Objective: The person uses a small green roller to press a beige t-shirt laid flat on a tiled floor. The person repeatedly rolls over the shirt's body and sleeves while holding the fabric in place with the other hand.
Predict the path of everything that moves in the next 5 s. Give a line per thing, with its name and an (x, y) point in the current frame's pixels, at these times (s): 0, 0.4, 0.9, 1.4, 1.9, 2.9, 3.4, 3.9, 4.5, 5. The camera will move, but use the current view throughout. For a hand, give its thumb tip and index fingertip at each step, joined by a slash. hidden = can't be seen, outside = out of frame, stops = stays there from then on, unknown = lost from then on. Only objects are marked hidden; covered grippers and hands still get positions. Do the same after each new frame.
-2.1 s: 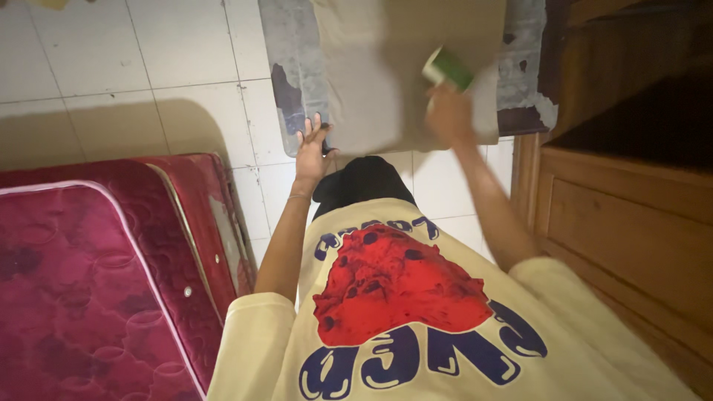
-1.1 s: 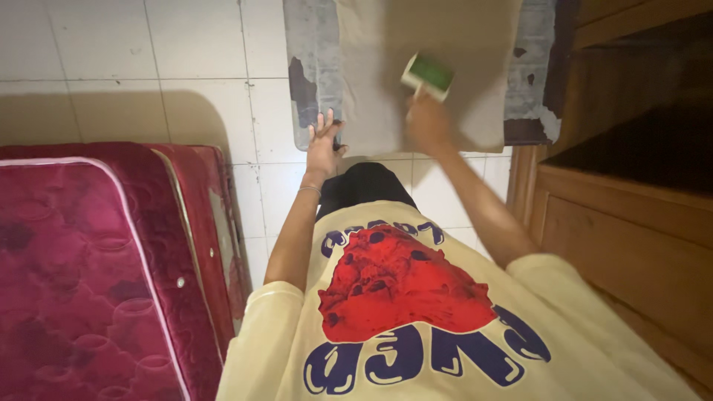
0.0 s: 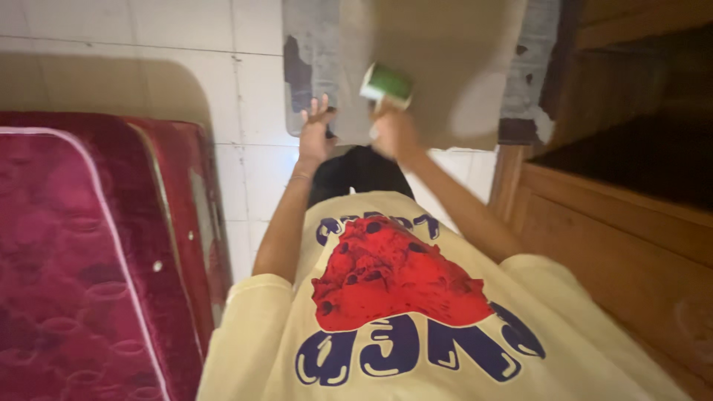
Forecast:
green lint roller with white handle: (387, 87) (374, 112) (385, 51) (374, 141) (367, 49) (358, 39) (336, 78) (323, 103) outside (315, 69)
left hand: (334, 141)/(336, 110) (332, 141)/(336, 111) (341, 139)/(338, 118) (339, 142)/(337, 116) (340, 146)/(340, 118) (344, 127)/(341, 119) (343, 118)/(346, 96) (335, 133)/(332, 122) (324, 14)/outside (319, 114)/(323, 89)
right hand: (380, 138)/(379, 134) (375, 150)/(368, 134) (394, 59)/(378, 44) (384, 184)/(371, 173) (378, 85)/(362, 75) (366, 93)/(350, 70) (348, 127)/(349, 90) (367, 141)/(371, 121) (375, 118)/(375, 103) (379, 68)/(382, 45)

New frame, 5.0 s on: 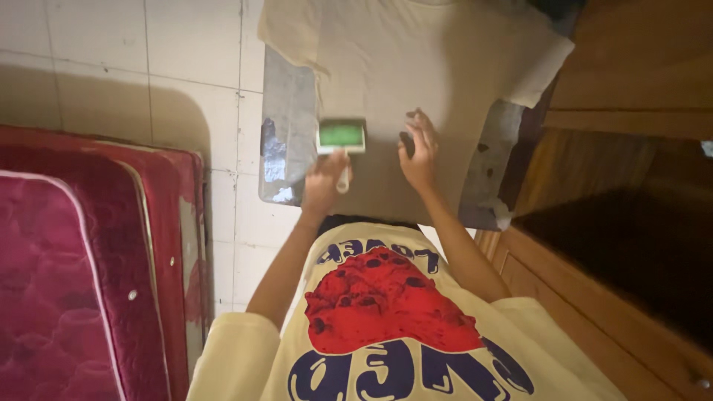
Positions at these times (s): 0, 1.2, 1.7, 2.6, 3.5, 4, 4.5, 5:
green lint roller with white handle: (341, 137) (337, 101) (341, 83) (334, 158) outside (346, 157) (374, 37) (373, 32)
left hand: (339, 178)/(346, 156) (340, 143)/(344, 120) (339, 130)/(347, 106) (334, 200)/(330, 173) (385, 23)/(380, 6) (331, 203)/(348, 181) (365, 76)/(378, 56) (370, 63)/(377, 53)

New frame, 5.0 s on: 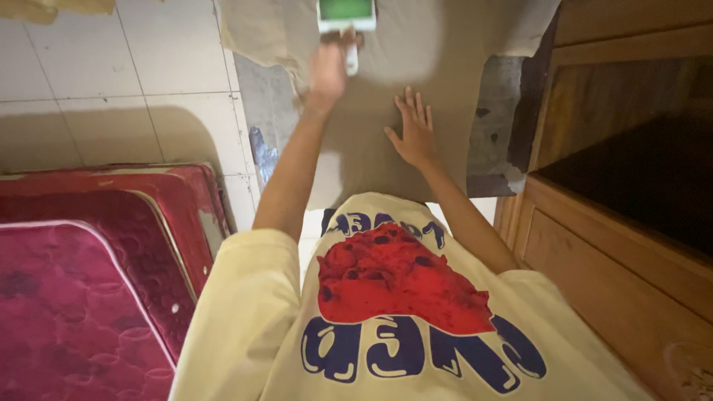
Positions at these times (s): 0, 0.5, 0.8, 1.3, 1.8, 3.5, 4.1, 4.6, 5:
green lint roller with white handle: (346, 14) (338, 148) (350, 77) (358, 87) (355, 47) outside (423, 63) outside (354, 123)
left hand: (350, 49)/(356, 36) (321, 191)/(339, 174) (333, 125)/(352, 102) (353, 104)/(345, 61) (354, 128)/(339, 101) (348, 122)/(340, 90) (357, 129)/(346, 96) (353, 168)/(343, 141) (321, 197)/(302, 175)
right hand: (387, 131)/(398, 98) (390, 132)/(404, 98) (389, 125)/(393, 106) (360, 126)/(354, 109) (369, 78)/(359, 63) (377, 6)/outside (432, 88)/(431, 80) outside (362, 155)/(355, 142)

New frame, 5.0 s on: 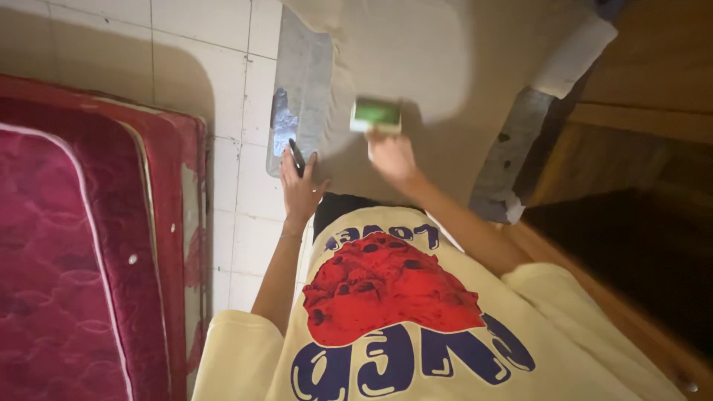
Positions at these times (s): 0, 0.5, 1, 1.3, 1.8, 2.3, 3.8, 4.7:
green lint roller with white handle: (377, 116) (388, 30) (367, 142) (372, 132) (385, 95) (390, 128) (397, 166) (419, 162)
left hand: (329, 181)/(315, 154) (311, 185)/(309, 180) (312, 173)/(307, 176) (315, 175)/(311, 175) (315, 179)/(310, 185) (339, 174)/(329, 177) (355, 171)/(358, 133) (366, 174)/(367, 146)
right hand: (377, 147)/(373, 134) (391, 67)/(381, 48) (373, 176)/(364, 160) (378, 171)/(369, 150) (388, 126)/(378, 112) (394, 157)/(383, 141) (398, 200)/(390, 189) (429, 193)/(419, 184)

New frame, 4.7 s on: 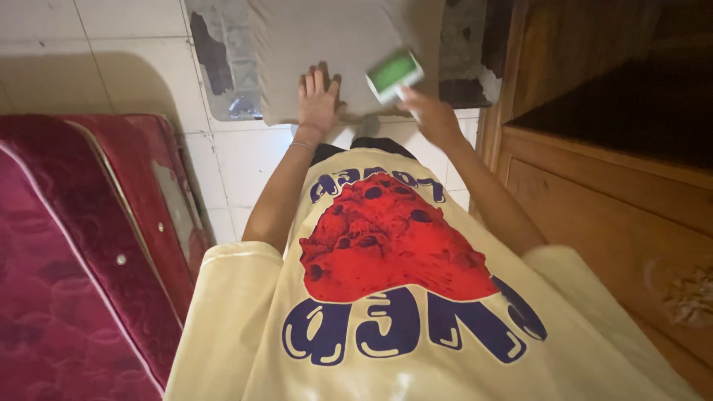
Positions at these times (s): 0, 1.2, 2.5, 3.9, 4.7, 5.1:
green lint roller with white handle: (396, 77) (404, 104) outside (365, 39) (385, 8) outside
left hand: (343, 107)/(336, 74) (327, 98)/(337, 54) (332, 106)/(349, 64) (318, 10)/outside outside outside
right hand: (413, 109)/(400, 102) (421, 144)/(403, 126) (408, 16)/outside (364, 72)/(353, 53) (385, 51)/(375, 31) outside

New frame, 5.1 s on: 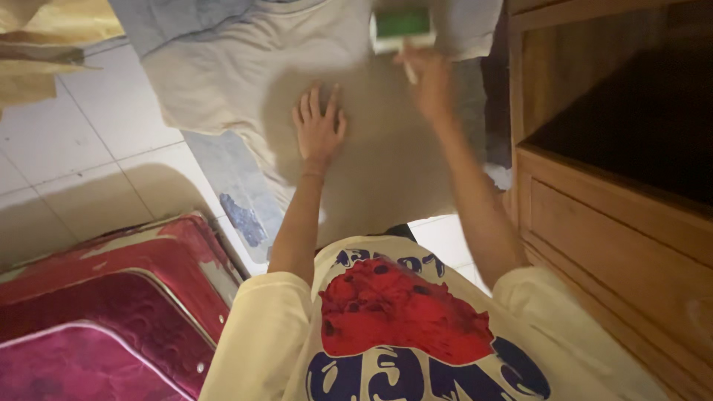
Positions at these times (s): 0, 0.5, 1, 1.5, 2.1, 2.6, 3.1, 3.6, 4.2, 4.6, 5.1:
green lint roller with white handle: (402, 30) (401, 73) (399, 91) (382, 16) (362, 80) (360, 64) (362, 78) (350, 104) (315, 46) (335, 96) (318, 46)
left hand: (341, 114)/(334, 87) (340, 116)/(334, 89) (341, 116)/(335, 88) (344, 115)/(338, 89) (283, 48)/(272, 18) (280, 47)/(266, 14) (281, 47)/(266, 17) (258, 123)/(243, 97) (259, 127)/(244, 102) (263, 130)/(245, 105) (264, 129)/(249, 106)
right hand: (417, 73)/(399, 56) (413, 123)/(399, 100) (416, 137)/(401, 120) (398, 58)/(377, 37) (378, 126)/(361, 108) (380, 108)/(359, 93) (382, 121)/(360, 104) (374, 145)/(353, 135) (340, 87)/(316, 73) (359, 148)/(335, 132) (346, 90)/(320, 75)

